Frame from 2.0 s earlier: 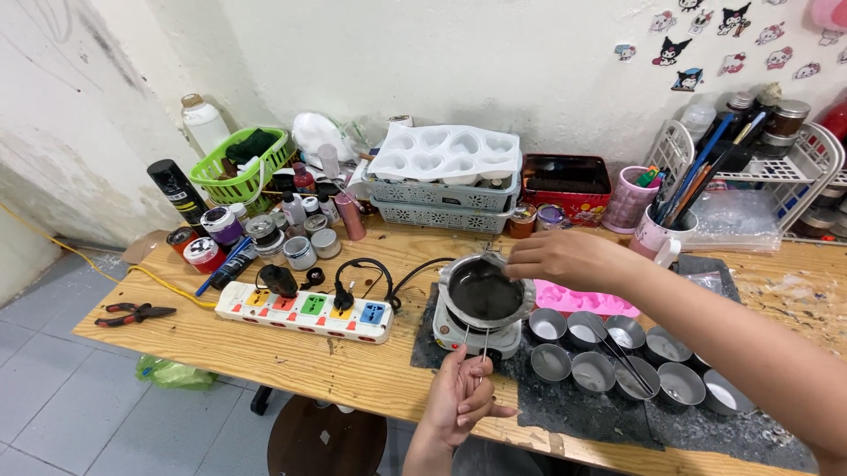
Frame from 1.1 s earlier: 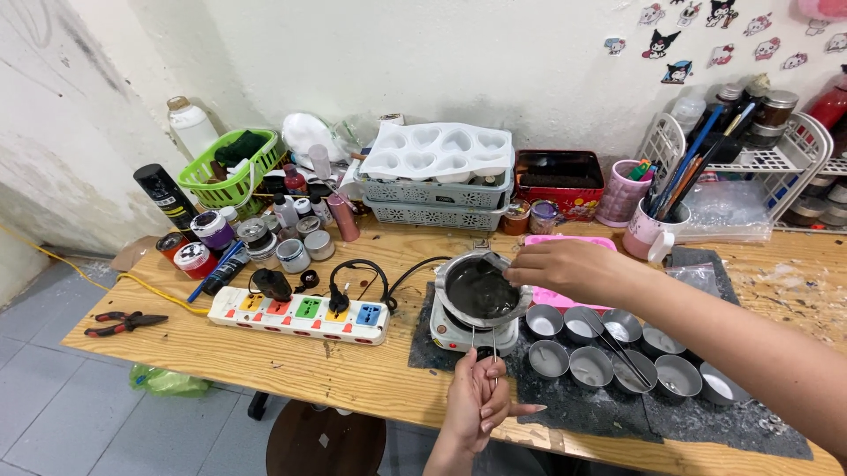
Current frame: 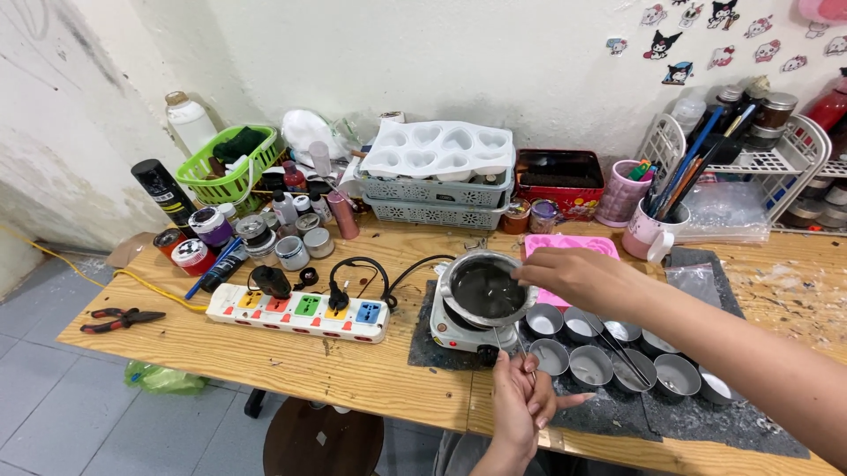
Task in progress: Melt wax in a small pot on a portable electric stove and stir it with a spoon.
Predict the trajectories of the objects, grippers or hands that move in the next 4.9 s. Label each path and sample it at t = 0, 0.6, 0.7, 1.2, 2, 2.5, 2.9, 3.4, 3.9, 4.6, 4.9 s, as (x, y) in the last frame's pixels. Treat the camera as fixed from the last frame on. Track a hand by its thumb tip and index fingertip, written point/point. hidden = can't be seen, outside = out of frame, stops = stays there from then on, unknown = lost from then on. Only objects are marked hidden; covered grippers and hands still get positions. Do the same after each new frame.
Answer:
metal spoon: (510, 276) (511, 274) (515, 279) (515, 292) (497, 268) (490, 265) (475, 286) (513, 270) (495, 283) (488, 279) (500, 263)
left hand: (498, 350)/(533, 372) (509, 351)/(549, 367) (512, 352)/(551, 366) (511, 352)/(551, 365) (506, 351)/(546, 363) (503, 352)/(544, 366) (495, 351)/(531, 369) (448, 338)/(463, 334) (423, 314)/(438, 312) (418, 323)/(435, 309) (420, 328)/(438, 316)
right hand: (543, 291)/(519, 278) (549, 291)/(522, 275) (552, 293)/(523, 278) (528, 277)/(535, 278) (494, 253)/(505, 254) (490, 256)/(498, 255) (490, 282)/(489, 273) (518, 266)/(521, 258) (510, 284)/(501, 277) (502, 274)/(502, 268) (506, 263)/(507, 257)

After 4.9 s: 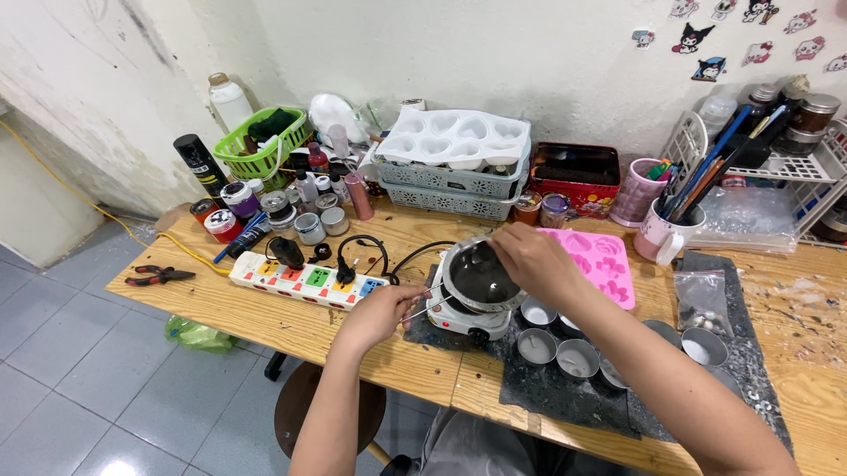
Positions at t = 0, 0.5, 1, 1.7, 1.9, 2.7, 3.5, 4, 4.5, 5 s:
metal spoon: (486, 249) (496, 280) (514, 269) (494, 263) (496, 273) (518, 263) (530, 265) (529, 268) (524, 259) (505, 256)
left hand: (408, 304)/(428, 295) (413, 304)/(430, 301) (475, 337)/(494, 341) (488, 325)/(518, 340) (495, 324)/(531, 335) (463, 316)/(483, 336) (412, 286)/(417, 282) (413, 288)/(419, 282) (412, 298)/(421, 288) (421, 316)/(423, 303)
right hand: (491, 248)/(494, 244) (508, 273)/(502, 269) (531, 249)/(523, 255) (525, 269)/(502, 261) (522, 275)/(504, 265) (545, 243)/(541, 239) (558, 265)/(562, 254) (502, 314)/(500, 304) (537, 258)/(542, 246) (520, 246)/(510, 246)

